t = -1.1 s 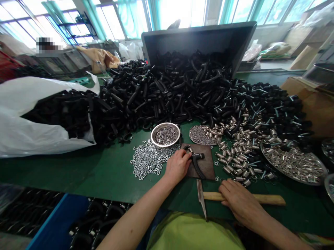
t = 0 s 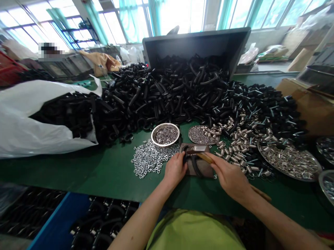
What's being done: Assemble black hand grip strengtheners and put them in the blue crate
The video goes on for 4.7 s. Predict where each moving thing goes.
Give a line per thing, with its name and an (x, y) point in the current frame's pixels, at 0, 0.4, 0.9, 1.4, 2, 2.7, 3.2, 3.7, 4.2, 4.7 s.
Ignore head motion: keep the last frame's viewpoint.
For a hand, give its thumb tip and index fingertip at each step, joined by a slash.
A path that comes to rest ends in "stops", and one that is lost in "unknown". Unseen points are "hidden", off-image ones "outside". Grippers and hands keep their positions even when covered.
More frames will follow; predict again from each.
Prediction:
wooden-handled hammer: (217, 165) (223, 186) (230, 189) (230, 189) (230, 189) (230, 189) (230, 189) (231, 189) (228, 149) (213, 155)
left hand: (185, 164)/(185, 153) (183, 161)/(186, 152) (200, 170)/(198, 161) (195, 139)/(195, 137) (194, 136)/(195, 136) (181, 158)/(179, 159) (192, 156)/(190, 156) (194, 158)/(193, 157) stops
right hand: (212, 164)/(205, 154) (219, 186)/(208, 174) (229, 194)/(223, 184) (202, 137)/(201, 137) (201, 135)/(200, 136) (193, 148)/(192, 148) (193, 150)/(190, 147) (234, 192)/(227, 190) (224, 151)/(216, 139) (211, 155)/(207, 148)

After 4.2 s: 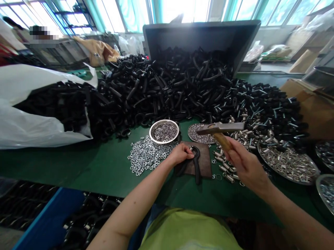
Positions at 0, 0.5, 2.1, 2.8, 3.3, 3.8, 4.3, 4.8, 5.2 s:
black hand grip strengthener: (193, 160) (193, 161) (177, 153) (139, 163) (105, 171) stops
wooden-handled hammer: (230, 149) (212, 154) (240, 184) (226, 198) stops
straight black plastic grip handle: hidden hidden hidden hidden hidden (186, 166) (172, 158) (170, 157) (184, 165)
steel coil spring: hidden hidden hidden hidden hidden hidden hidden (220, 160) (201, 171)
left hand: (193, 157)/(193, 157) (193, 157)/(192, 157) (182, 158)/(180, 161) unknown
right hand: (226, 152)/(218, 139) (212, 155)/(207, 147) (235, 187)/(226, 172) (226, 149)/(226, 145) (230, 127)/(234, 128) (208, 170)/(207, 169) (226, 169)/(222, 166) (220, 162)/(215, 157) (204, 174)/(204, 172)

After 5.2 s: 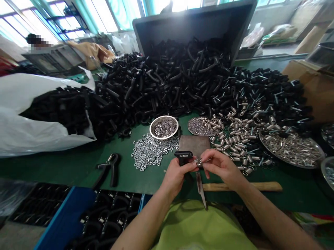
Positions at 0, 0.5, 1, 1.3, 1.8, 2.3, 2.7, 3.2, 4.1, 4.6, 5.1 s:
straight black plastic grip handle: (184, 158) (185, 160) (192, 167) (193, 165) (186, 165) (195, 172) (197, 167) (185, 166) (190, 168) (188, 159) (185, 153)
steel coil spring: (200, 162) (200, 156) (198, 157) (200, 157) (191, 152) (202, 155) (201, 155) (188, 149) (183, 148) (177, 146) (180, 141)
adjusting screw with black knob: hidden hidden hidden hidden hidden hidden hidden (248, 112) (192, 157) (192, 154) (190, 151)
left hand: (198, 163)/(196, 159) (195, 164)/(193, 160) (203, 168)/(198, 164) (207, 169)/(200, 167) (195, 161)/(191, 165) (195, 153)/(204, 166) (202, 160)/(202, 169) (182, 149)/(192, 158) (185, 152)/(188, 156) (181, 151)/(184, 154) (184, 148)/(180, 148)
right hand: (203, 164)/(203, 162) (202, 158)/(200, 154) (200, 159)/(196, 157) (200, 159)/(195, 158) (229, 159)/(234, 163) (208, 163)/(204, 159) (204, 167)/(199, 160) (247, 117)/(243, 117) (194, 157)/(190, 156) (191, 156)/(188, 152) (190, 147)/(189, 150)

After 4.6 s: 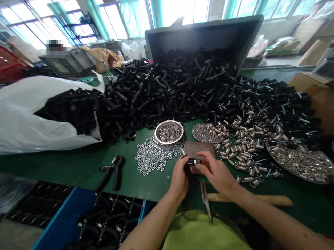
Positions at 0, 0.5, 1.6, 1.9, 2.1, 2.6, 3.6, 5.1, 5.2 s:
straight black plastic grip handle: (194, 167) (191, 160) (195, 162) (196, 163) (195, 164) (196, 163) (188, 160) (197, 162) (196, 162)
steel coil spring: (184, 152) (186, 147) (197, 153) (199, 154) (200, 154) (201, 155) (197, 145) (205, 159) (204, 158)
left hand: (187, 158)/(190, 161) (190, 155)/(186, 154) (201, 172)/(194, 158) (200, 172)/(194, 158) (200, 172)/(194, 159) (201, 173)/(198, 154) (189, 148)/(190, 147) (203, 171)/(196, 156) (203, 171)/(195, 157)
right hand: (197, 164)/(195, 159) (197, 155)/(196, 157) (173, 130)/(174, 130) (193, 145)/(194, 146) (196, 152)/(197, 154) (201, 140)/(199, 141) (203, 148)/(202, 148) (226, 197)/(223, 191) (231, 200)/(228, 199)

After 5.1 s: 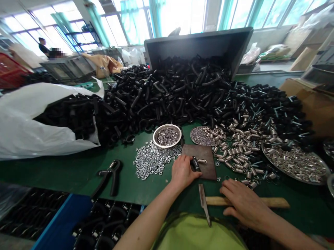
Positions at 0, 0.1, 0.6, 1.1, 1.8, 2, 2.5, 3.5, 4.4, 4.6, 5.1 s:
wooden-handled hammer: (230, 201) (231, 200) (216, 167) (231, 183) (227, 197) stops
straight black plastic grip handle: (195, 165) (194, 165) (194, 165) (194, 162) (207, 168) (207, 169) (207, 168) (214, 184) (202, 182) (202, 182) (200, 167)
hooked black plastic grip handle: hidden hidden hidden hidden hidden (119, 136) (130, 138) (191, 174) (188, 170) (190, 168) (187, 161)
left hand: (201, 174)/(194, 160) (201, 174)/(193, 160) (201, 174)/(194, 160) (201, 171)/(192, 160) (159, 148)/(165, 142) (127, 142)/(133, 140) (116, 131)/(126, 135) (214, 190)/(200, 167) (205, 181)/(189, 155) (206, 179)/(194, 153) (188, 148)/(186, 144)
right hand: (224, 200)/(221, 194) (229, 203)/(226, 202) (216, 167)/(209, 163) (225, 184)/(218, 172) (203, 157)/(202, 156) (204, 158)/(202, 159) (204, 158)/(203, 158) (207, 174)/(204, 178) (194, 166)/(196, 171) (195, 163)/(195, 166) (192, 145)/(194, 145)

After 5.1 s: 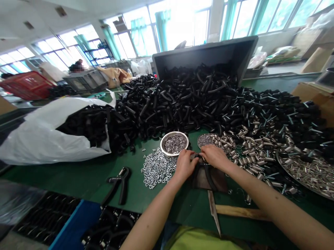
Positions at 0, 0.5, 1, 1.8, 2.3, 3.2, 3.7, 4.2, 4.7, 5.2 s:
wooden-handled hammer: (240, 212) (240, 212) (240, 212) (240, 212) (240, 212) (224, 161) (229, 176) (250, 208) (261, 219) (259, 219)
straight black plastic grip handle: (209, 177) (207, 178) (207, 178) (209, 177) (210, 178) (210, 177) (209, 178) (207, 175) (195, 174) (198, 178)
hooked black plastic grip handle: (195, 170) (194, 175) (194, 175) (196, 173) (198, 172) (197, 167) (197, 167) (197, 164) (211, 172) (214, 179)
steel coil spring: hidden hidden hidden hidden hidden hidden hidden (204, 158) (206, 162) (207, 164)
left hand: (196, 157)/(194, 153) (175, 146)/(175, 146) (173, 141)/(172, 139) (199, 160)/(198, 162) (203, 162)/(202, 162) (201, 171)/(206, 162) (199, 172)/(199, 163) (198, 169)/(201, 162) (213, 182)/(212, 173) (203, 148)/(203, 146)
right hand: (200, 153)/(202, 154) (176, 145)/(177, 140) (173, 144)/(175, 139) (203, 150)/(203, 152) (211, 162)/(211, 162) (219, 158)/(217, 156) (222, 172)/(217, 167) (242, 205)/(231, 190) (245, 202)/(237, 193) (212, 145)/(212, 146)

